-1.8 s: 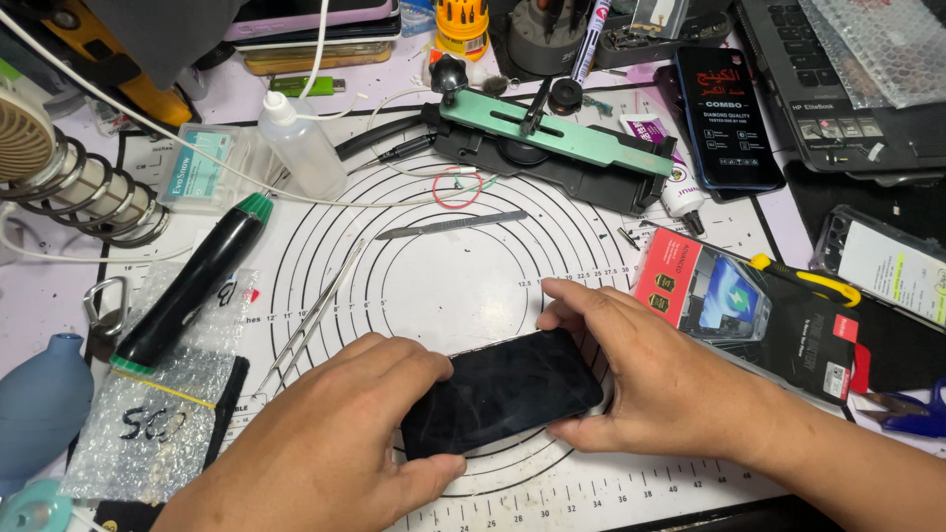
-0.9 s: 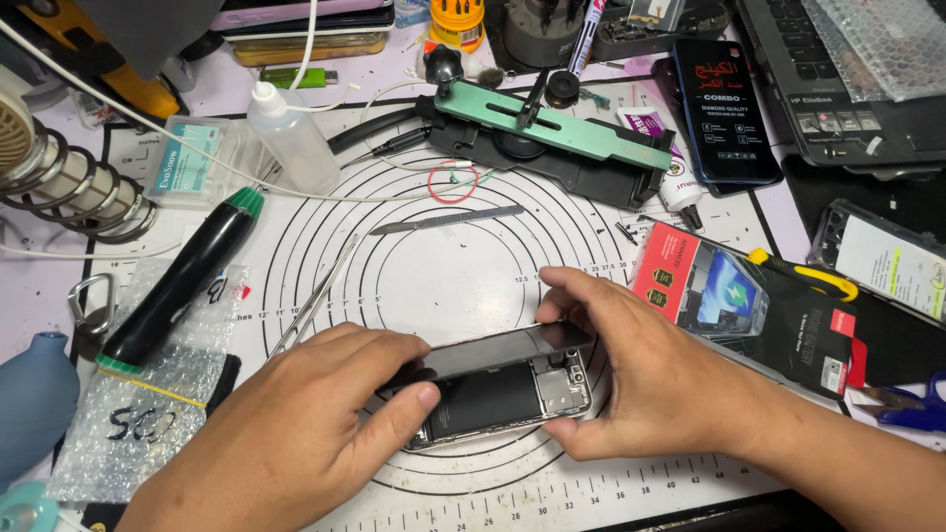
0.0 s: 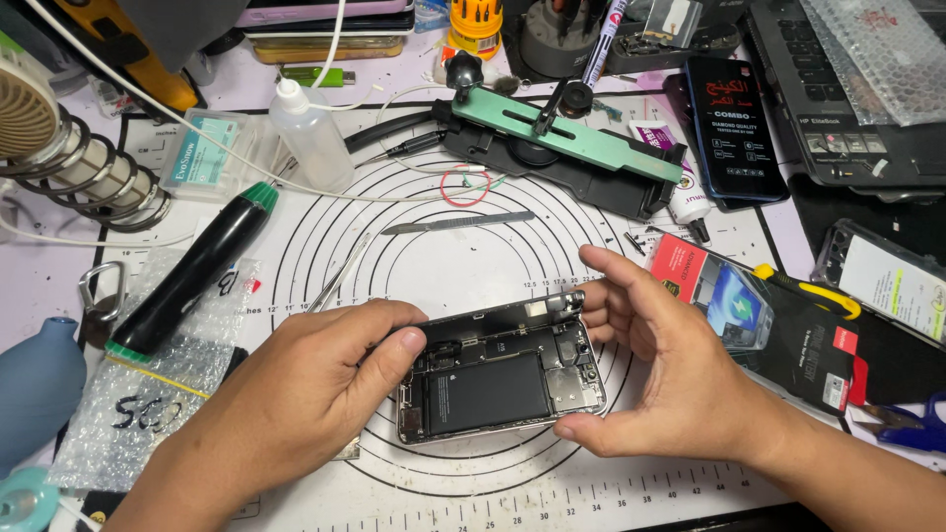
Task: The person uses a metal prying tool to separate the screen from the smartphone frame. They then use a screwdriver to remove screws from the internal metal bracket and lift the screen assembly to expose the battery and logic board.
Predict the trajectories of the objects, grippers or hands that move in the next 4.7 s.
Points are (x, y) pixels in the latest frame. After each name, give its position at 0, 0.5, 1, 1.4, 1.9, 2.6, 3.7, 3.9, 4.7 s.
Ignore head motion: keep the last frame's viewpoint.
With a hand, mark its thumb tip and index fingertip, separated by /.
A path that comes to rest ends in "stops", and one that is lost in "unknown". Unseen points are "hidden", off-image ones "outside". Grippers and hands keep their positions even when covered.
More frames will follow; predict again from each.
smartphone with hinged-open screen: (498, 372) (496, 371) (495, 368) (496, 359) (494, 358) (492, 343) (511, 345) (514, 341) (506, 344)
left hand: (415, 343)/(422, 339) (417, 343)/(421, 334) (425, 329)/(428, 323) (432, 314)/(434, 314) (443, 305)/(436, 297) (433, 295)/(420, 274) (439, 446)/(434, 423) (418, 467)/(416, 447) (364, 273)/(341, 227)
right hand: (572, 430)/(584, 255) (572, 431)/(584, 256) (570, 425)/(576, 260) (563, 423)/(570, 256) (561, 426)/(587, 254) (564, 421)/(569, 252) (584, 420)/(573, 247) stops

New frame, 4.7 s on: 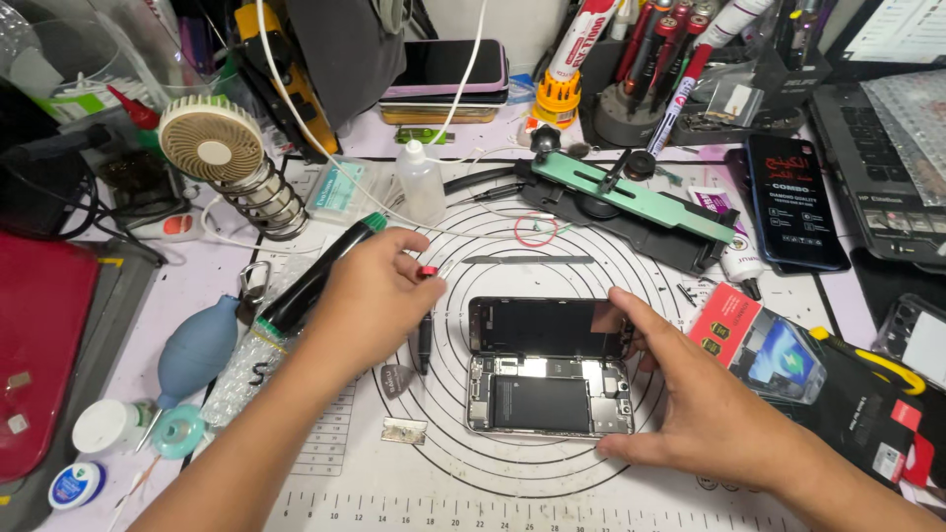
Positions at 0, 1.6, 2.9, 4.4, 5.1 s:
smartphone with hinged-open screen: (548, 366) hidden (558, 357) (575, 350) (568, 350)
black screwdriver with red cap: (426, 325) hidden hidden (500, 272) (500, 272)
left hand: (438, 292)/(424, 254) outside (528, 346)/(531, 276) (587, 332)/(565, 301) (558, 319)/(547, 286)

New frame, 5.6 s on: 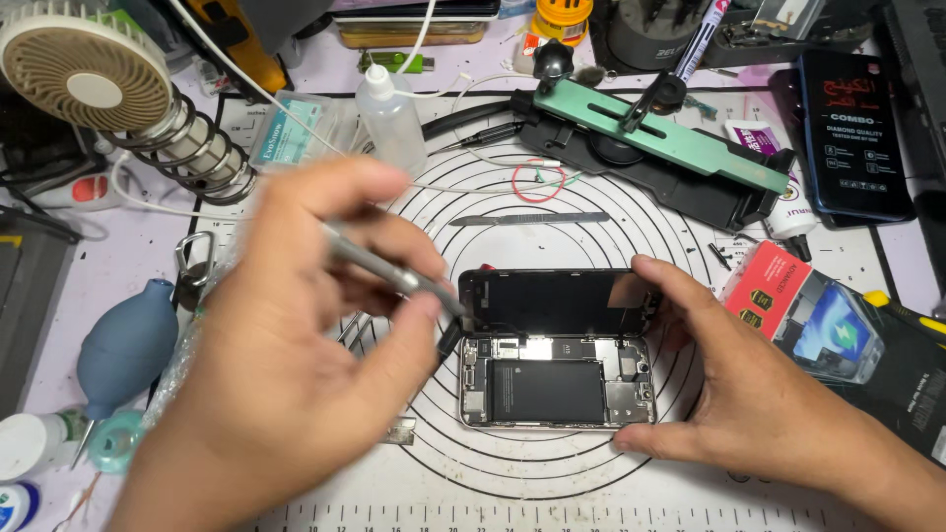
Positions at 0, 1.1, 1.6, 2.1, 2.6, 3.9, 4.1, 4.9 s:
silver precision screwdriver: (390, 272) (537, 341) (520, 337) (503, 333) (485, 330) (335, 191) (323, 174) (428, 302)
left hand: (454, 321)/(426, 200) (541, 366)/(562, 298) (600, 382)/(567, 362) (561, 356)/(554, 313) (514, 328)/(497, 285) (371, 218)/(356, 190) (380, 231)/(351, 175) (485, 381)/(507, 264)
right hand: (620, 443)/(636, 257) (620, 446)/(635, 262) (621, 446)/(634, 263) (618, 446)/(632, 263) (620, 443)/(633, 262) (638, 438)/(661, 285) (638, 438)/(662, 285) (624, 448)/(646, 293)

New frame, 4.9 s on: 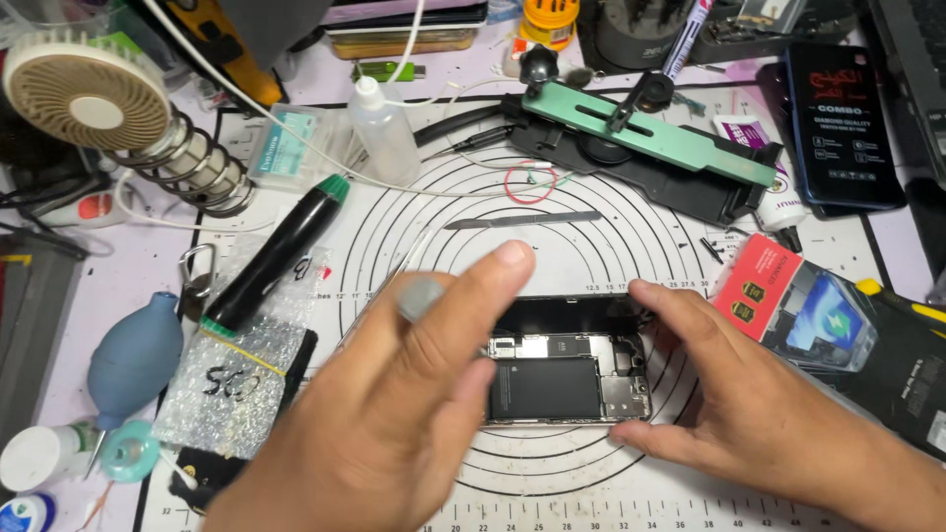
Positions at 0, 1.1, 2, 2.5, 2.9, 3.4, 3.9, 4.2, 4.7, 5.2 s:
smartphone with hinged-open screen: (556, 361) (563, 363) (581, 362) (559, 359) (557, 358) (557, 358) (563, 355) (562, 351) (555, 362) (554, 364)
silver precision screwdriver: (423, 301) hidden hidden hidden hidden (503, 346) (304, 370) (316, 376) (335, 385) (353, 393)
metal tweezers: (409, 254) (409, 254) (409, 254) (409, 254) (409, 254) (409, 254) (409, 254) (335, 313) (415, 259) (158, 260)
left hand: (480, 376)/(495, 262) (512, 372)/(557, 293) (529, 379)/(537, 346) (519, 379)/(514, 326) (519, 363)/(510, 310) (514, 350)/(492, 308) (308, 381)/(292, 275) (335, 343)/(318, 329) (401, 313)/(405, 283) (168, 295)/(156, 228)
right hand: (624, 440)/(640, 287) (624, 439)/(638, 285) (623, 444)/(637, 286) (623, 442)/(635, 285) (623, 439)/(637, 285) (622, 437)/(636, 285) (635, 426)/(653, 274) (633, 427)/(650, 272) (624, 441)/(636, 285) (628, 441)/(634, 287)

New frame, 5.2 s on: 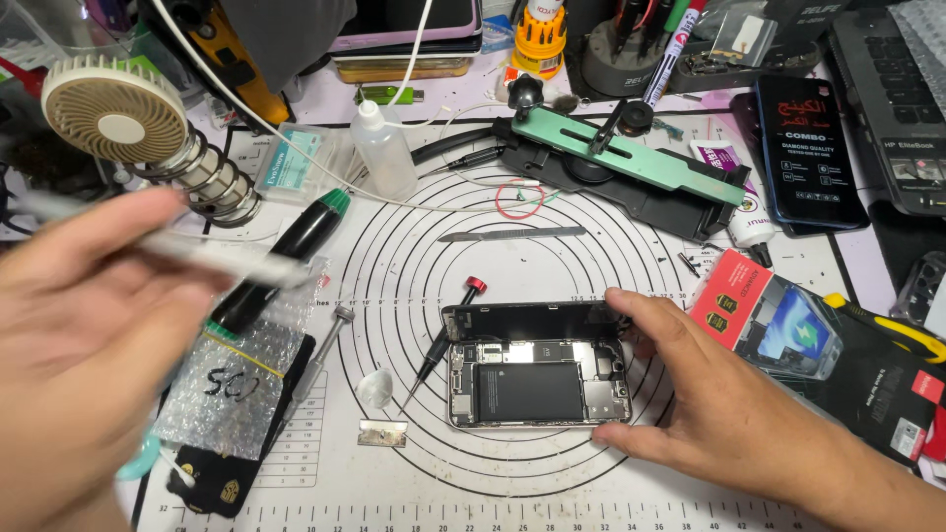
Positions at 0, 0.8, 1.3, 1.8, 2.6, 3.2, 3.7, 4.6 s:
smartphone with hinged-open screen: (535, 366) (535, 371) (558, 369) (553, 368) (545, 372) (543, 369) (532, 364) (531, 365)
metal tweezers: (177, 248) (410, 394) (687, 212) (685, 101) (649, 170) (526, 382) (472, 365) (478, 358)
green and black phone clamp: (621, 167) (621, 167) (644, 176) (656, 99) (629, 155) (569, 156) stops
left hand: (177, 290)/(169, 230) (448, 373)/(430, 353) (644, 175)/(644, 174) (576, 147)/(600, 106) (558, 191)/(588, 152) (495, 402)/(497, 382) (422, 413)/(450, 359) (429, 413)/(453, 357)

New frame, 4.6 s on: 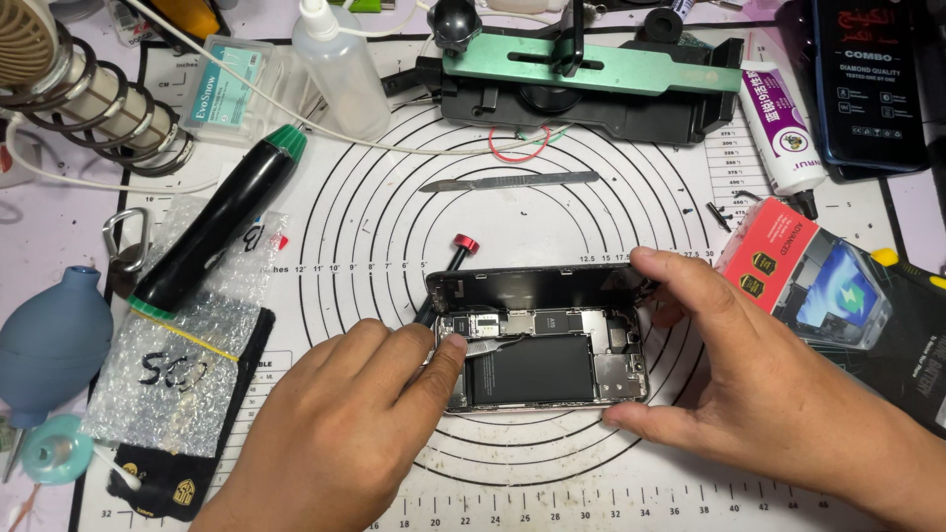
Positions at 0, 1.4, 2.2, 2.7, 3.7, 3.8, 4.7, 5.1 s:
metal tweezers: (482, 346) (262, 205) (286, 189) (324, 180) (118, 211) (117, 208) (70, 216) (319, 117)
small metal bracket plate: (520, 322) (352, 191) (349, 189) (349, 184) hidden hidden (354, 185) (358, 182)
left hand: (420, 407)/(448, 339) (247, 222)/(250, 208) (258, 205)/(255, 209) (270, 206)/(299, 175) (297, 195)/(328, 169) (298, 197)/(325, 175) (288, 183)/(307, 179) (279, 162)/(279, 145)
right hand: (618, 425)/(637, 255) (625, 411)/(642, 251) (623, 412)/(642, 251) (619, 423)/(635, 255) (614, 419)/(630, 226) stops

